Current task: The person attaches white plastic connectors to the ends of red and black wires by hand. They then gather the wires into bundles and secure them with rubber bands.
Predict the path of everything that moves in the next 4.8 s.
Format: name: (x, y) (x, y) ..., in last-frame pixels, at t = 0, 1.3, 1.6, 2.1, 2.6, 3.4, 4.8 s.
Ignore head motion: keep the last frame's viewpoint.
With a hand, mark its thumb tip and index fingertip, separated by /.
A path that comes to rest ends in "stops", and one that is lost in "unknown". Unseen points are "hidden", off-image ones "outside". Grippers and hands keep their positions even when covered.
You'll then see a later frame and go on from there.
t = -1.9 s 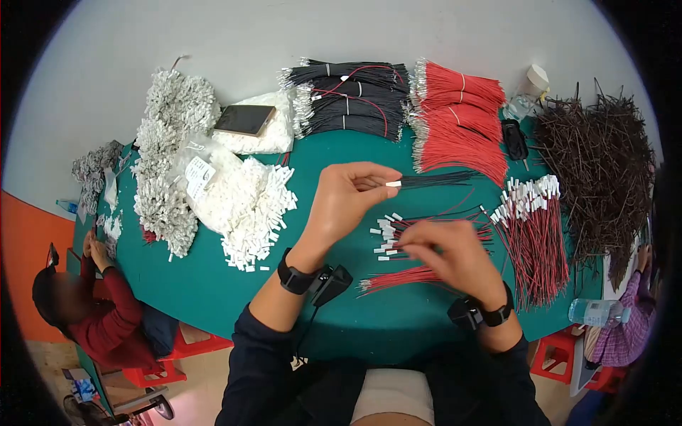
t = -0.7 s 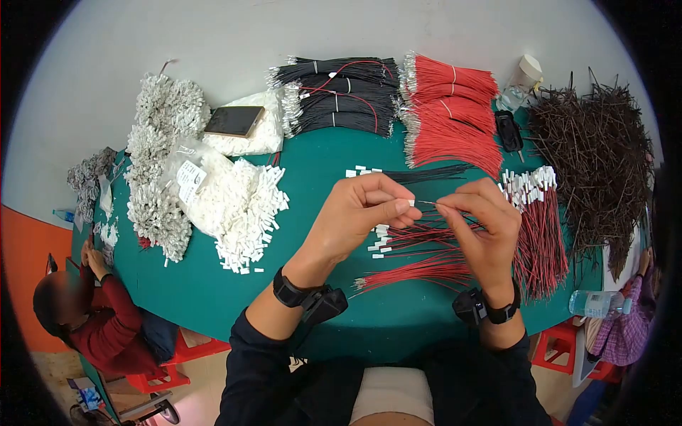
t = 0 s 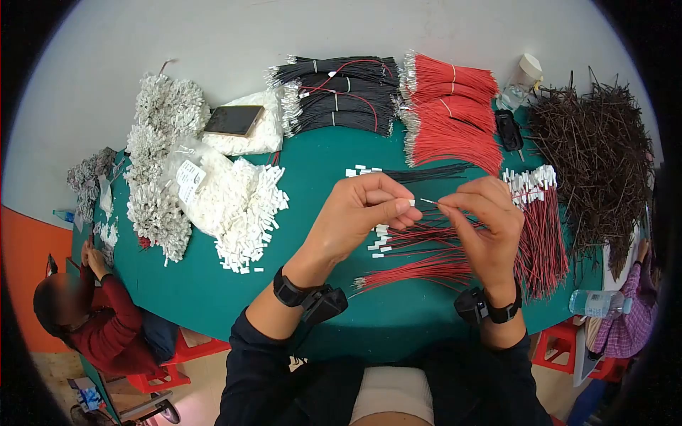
red wire with metal terminal: (436, 203) (453, 249) (447, 212) hidden hidden hidden hidden
black wire with white connector: hidden hidden hidden hidden (407, 173) (424, 202) (423, 214)
red wire with metal terminal: hidden hidden hidden hidden hidden (434, 206) (426, 219)
left hand: (405, 201)/(409, 196) (414, 208)/(417, 207) (402, 193)/(409, 196) (349, 184)/(349, 172) (360, 175)/(358, 168) (399, 203)/(397, 193) (410, 219)/(411, 212)
right hand: (445, 210)/(450, 200) (430, 215)/(433, 206) (430, 212)/(430, 202) (406, 259)/(407, 248) (387, 274)/(391, 269) (443, 211)/(446, 204) (434, 222)/(438, 213)

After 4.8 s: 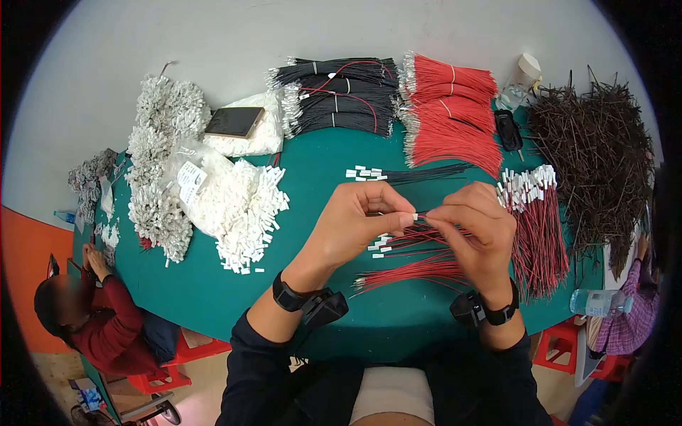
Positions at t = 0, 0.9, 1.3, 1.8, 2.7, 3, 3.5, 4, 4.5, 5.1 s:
black wire with white connector: hidden hidden (409, 181) (408, 189) (421, 211) (421, 210) (420, 203) (420, 210) (421, 215) (421, 206)
red wire with metal terminal: hidden hidden hidden (395, 268) (432, 205) (429, 206) (430, 205) (428, 210) (425, 218) (432, 210)
left hand: (410, 219)/(410, 212) (355, 189)/(353, 174) (361, 194)/(359, 188) (359, 197)/(359, 192) (397, 206)/(401, 196) (399, 208)/(404, 199) (399, 205)/(400, 192) (404, 211)/(403, 200) (409, 221)/(409, 210) (390, 200)/(391, 188)
right hand: (433, 221)/(437, 212) (402, 252)/(403, 243) (386, 272)/(389, 271) (392, 271)/(390, 266) (440, 209)/(443, 200) (440, 212)/(441, 201) (440, 210)/(442, 202) (435, 214)/(439, 207) (431, 218)/(436, 212) (432, 221)/(432, 208)

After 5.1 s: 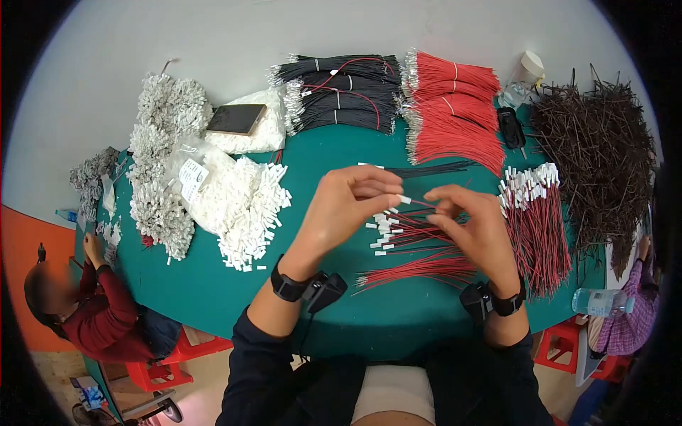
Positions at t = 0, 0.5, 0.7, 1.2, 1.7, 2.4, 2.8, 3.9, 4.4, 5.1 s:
black wire with white connector: hidden hidden (410, 181) (425, 177) (425, 209) (426, 207) (423, 210) (421, 211) (419, 209) hidden
red wire with metal terminal: hidden hidden hidden (390, 252) (435, 202) (434, 204) (431, 209) (425, 215) (452, 218) hidden
left hand: (392, 197)/(394, 185) (362, 189)/(360, 173) (363, 193)/(360, 187) (376, 181)/(377, 173) (400, 202)/(405, 194) (402, 204)/(406, 196) (401, 202)/(406, 195) (407, 215)/(411, 209) (402, 209)/(405, 203) (355, 182)/(355, 164)
right hand: (435, 219)/(435, 205) (397, 268)/(395, 256) (387, 273)/(386, 267) (391, 261)/(394, 255) (446, 206)/(450, 198) (444, 211)/(446, 203) (441, 214)/(443, 206) (434, 218)/(438, 212) (428, 217)/(432, 208) (396, 263)/(396, 254)

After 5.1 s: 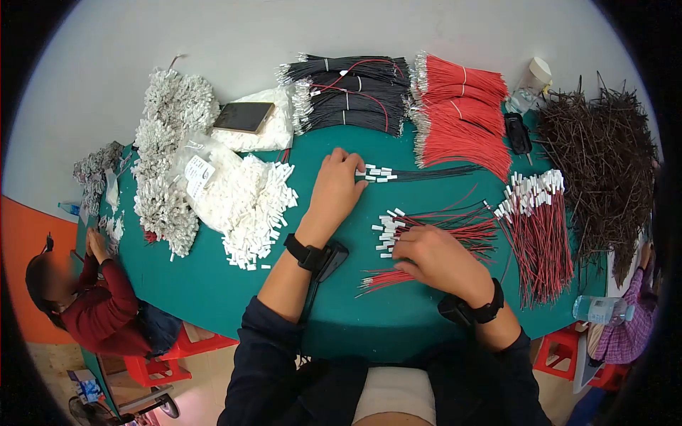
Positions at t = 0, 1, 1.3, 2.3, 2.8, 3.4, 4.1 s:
black wire with white connector: hidden (416, 180) (423, 193) (435, 213) stops
red wire with metal terminal: hidden hidden (392, 271) (444, 212) (442, 213) (439, 217) (434, 223)
left hand: (362, 183)/(363, 165) (365, 184)/(366, 179) (371, 179)/(372, 176) (411, 210)/(416, 201) (411, 208)/(416, 202) (417, 214)/(421, 209) (420, 220)/(424, 213)
right hand: (402, 266)/(402, 257) (392, 275)/(395, 273) (396, 274)/(398, 268) (452, 217)/(457, 207) (450, 219)/(454, 210) (447, 222)/(452, 212) (442, 224)/(446, 218)

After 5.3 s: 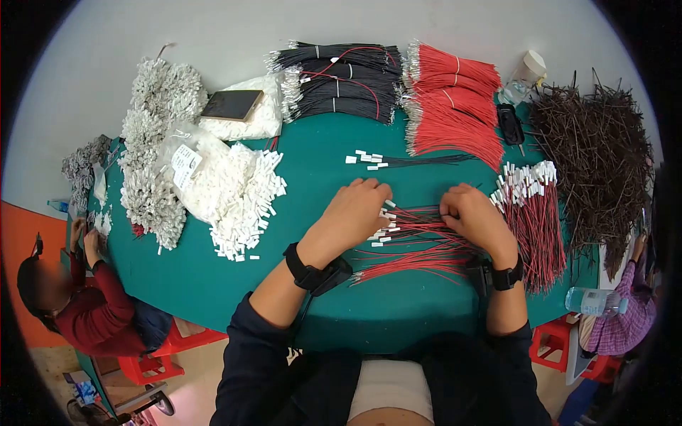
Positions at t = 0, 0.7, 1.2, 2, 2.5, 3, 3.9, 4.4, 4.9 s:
black wire with metal terminal: hidden (407, 213) (419, 202) (426, 197) (454, 176) (444, 179) (446, 181) (444, 183) (439, 186)
white plastic connector: hidden hidden hidden (332, 156) (403, 164) (403, 164) (413, 177) (414, 178) (416, 182)
left hand: (382, 217)/(387, 193) (375, 215)/(383, 200) (337, 179)/(337, 167) (327, 162)/(323, 157) (401, 161)/(409, 154) (399, 160)/(409, 154) (406, 178)/(414, 168) (408, 179)/(413, 169) (410, 183)/(414, 172)
right hand: (449, 219)/(450, 211) (413, 219)/(414, 211) (425, 206)/(428, 199) (428, 203)/(432, 197) (459, 183)/(461, 175) (449, 185)/(453, 177) (453, 188)/(458, 179) (451, 191)/(456, 180) (449, 194)/(451, 185)

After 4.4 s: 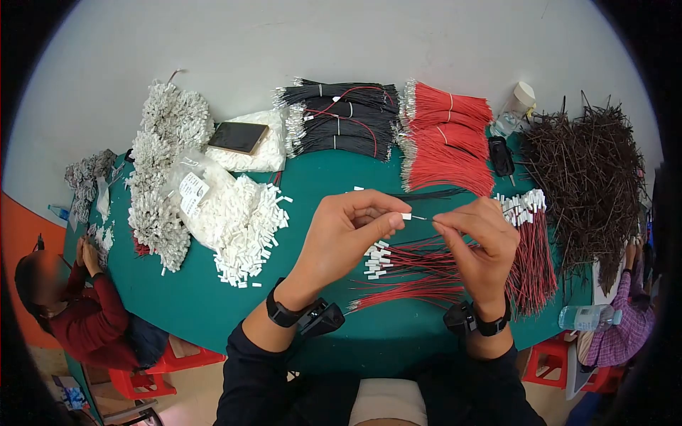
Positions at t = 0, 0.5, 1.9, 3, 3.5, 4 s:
black wire with metal terminal: (433, 220) (428, 224) (429, 239) (432, 232) (426, 217) (429, 230)
white plastic connector: (406, 216) (408, 220) (387, 211) (398, 219) (389, 204) (402, 216)
red wire with metal terminal: hidden hidden (406, 251) (440, 198) (449, 213) (432, 220)
left hand: (401, 218)/(406, 209) (403, 221)/(406, 211) (381, 213)/(380, 207) (394, 221)/(395, 217) (380, 203)/(378, 195) (398, 215)/(399, 212)
right hand: (439, 227)/(443, 218) (438, 230)/(439, 222) (409, 254)/(415, 246) (446, 205)/(447, 200) (451, 218)/(456, 211) (436, 224)/(441, 215)

